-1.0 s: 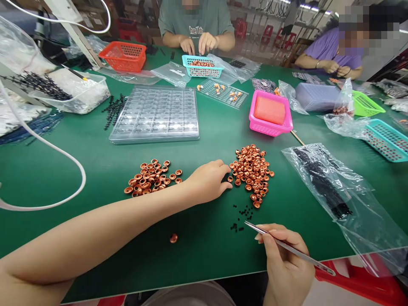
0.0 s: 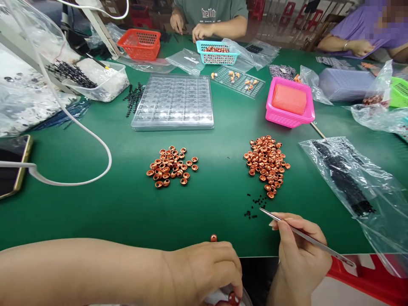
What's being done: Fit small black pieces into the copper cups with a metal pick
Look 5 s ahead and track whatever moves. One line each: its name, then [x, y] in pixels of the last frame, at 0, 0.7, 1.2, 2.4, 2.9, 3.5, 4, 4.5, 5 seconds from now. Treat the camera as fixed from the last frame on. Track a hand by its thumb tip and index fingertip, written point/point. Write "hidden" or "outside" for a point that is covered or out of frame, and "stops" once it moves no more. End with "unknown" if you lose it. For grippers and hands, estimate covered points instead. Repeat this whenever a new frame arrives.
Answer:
metal pick (tweezers): [307, 237] [306, 237] [304, 235] [301, 241] [300, 242] [300, 244] [302, 245] [301, 245] [310, 243]
copper cup: [233, 298] [209, 186] [242, 196] [241, 196] [241, 196] [241, 197] [241, 197] [241, 197] [243, 202]
left hand: outside [209, 190]/[210, 185] [239, 200]/[243, 200] [239, 201]/[247, 200] [239, 202]/[247, 200] [239, 202]/[247, 201] [239, 202]/[247, 200] [240, 203]/[247, 201] [244, 209]/[246, 205]
right hand: [280, 221]/[289, 224] [284, 224]/[291, 226] [277, 225]/[283, 226] [274, 229]/[279, 228] [273, 229]/[278, 227] [272, 230]/[276, 227] [273, 230]/[278, 228] [273, 230]/[277, 229] [281, 227]/[288, 229]

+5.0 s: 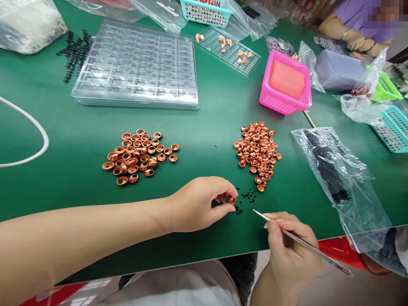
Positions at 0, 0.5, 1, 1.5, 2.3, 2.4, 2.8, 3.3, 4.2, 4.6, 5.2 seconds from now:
metal pick (tweezers): [302, 242] [281, 249] [278, 252] [276, 252] [275, 256] [274, 256] [270, 260] [272, 262] [275, 261] [275, 261] [272, 258]
right hand: [271, 224]/[280, 228] [251, 226]/[257, 229] [245, 227]/[251, 228] [246, 228]/[252, 228] [245, 228]/[250, 229] [244, 227]/[248, 229] [242, 228]/[244, 229] [242, 229]/[246, 228] stops

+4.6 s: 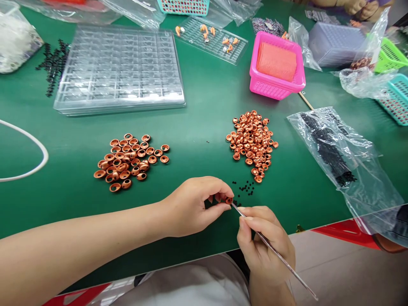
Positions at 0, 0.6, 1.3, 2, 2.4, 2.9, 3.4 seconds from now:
metal pick (tweezers): [275, 252] [272, 249] [270, 255] [277, 251] [277, 251] [275, 248] [266, 253]

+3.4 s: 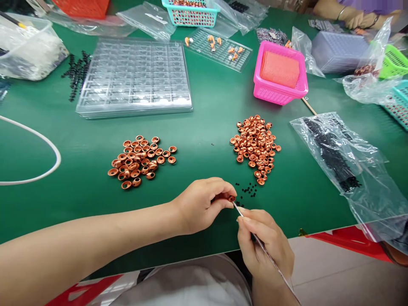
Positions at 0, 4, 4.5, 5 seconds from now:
metal pick (tweezers): [267, 253] [294, 239] [303, 243] [305, 237]
copper cup: [231, 199] [171, 188] stops
right hand: [241, 225]/[242, 223] [270, 222]/[275, 223] [279, 223]/[284, 225] unknown

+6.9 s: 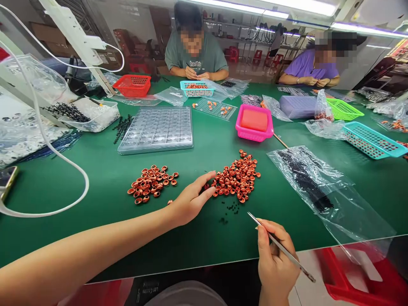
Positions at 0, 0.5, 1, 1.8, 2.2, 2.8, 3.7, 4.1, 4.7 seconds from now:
metal pick (tweezers): [281, 247] [286, 246] [280, 240] [279, 241] [280, 242] [279, 241] [278, 242] [282, 241] [261, 233]
copper cup: hidden hidden [207, 192] [206, 196] [206, 196] [206, 196] [203, 199] [205, 211] [215, 211]
left hand: [214, 188]/[217, 174] [208, 200]/[208, 189] [207, 198]/[208, 193] [202, 200]/[201, 199] [203, 198]/[208, 192] [204, 200]/[210, 195] [203, 203]/[206, 201] [203, 212]/[208, 211] [213, 212]/[219, 212]
right hand: [261, 231]/[262, 227] [266, 227]/[270, 228] [266, 228]/[273, 231] [264, 226]/[271, 229] [264, 226]/[270, 229] [263, 226]/[267, 228] [264, 225]/[268, 227] [261, 227]/[266, 226] [244, 228]/[246, 227]

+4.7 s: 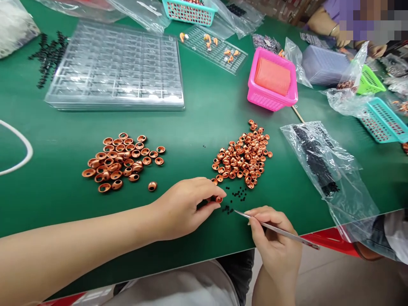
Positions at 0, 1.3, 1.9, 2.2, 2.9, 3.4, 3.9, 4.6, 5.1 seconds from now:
metal pick (tweezers): [277, 229] [272, 245] [266, 249] [265, 251] [263, 252] [265, 252] [270, 245] [264, 250] [271, 247]
copper cup: [219, 200] [221, 207] [221, 208] [221, 207] [221, 207] [221, 207] [221, 214] [220, 211] [223, 209]
left hand: [217, 202]/[225, 202] [222, 211]/[226, 208] [221, 211]/[225, 208] [221, 210]/[224, 207] [223, 210]/[225, 207] [222, 210]/[225, 208] [222, 213]/[225, 216] [223, 211]/[226, 213] [225, 213]/[227, 211]
right hand: [253, 220]/[257, 221] [243, 228]/[250, 229] [238, 227]/[240, 229] [237, 228]/[238, 230] [235, 228]/[236, 230] [236, 228]/[237, 230] [240, 228]/[243, 229] [235, 229]/[237, 230] [239, 227]/[245, 230]

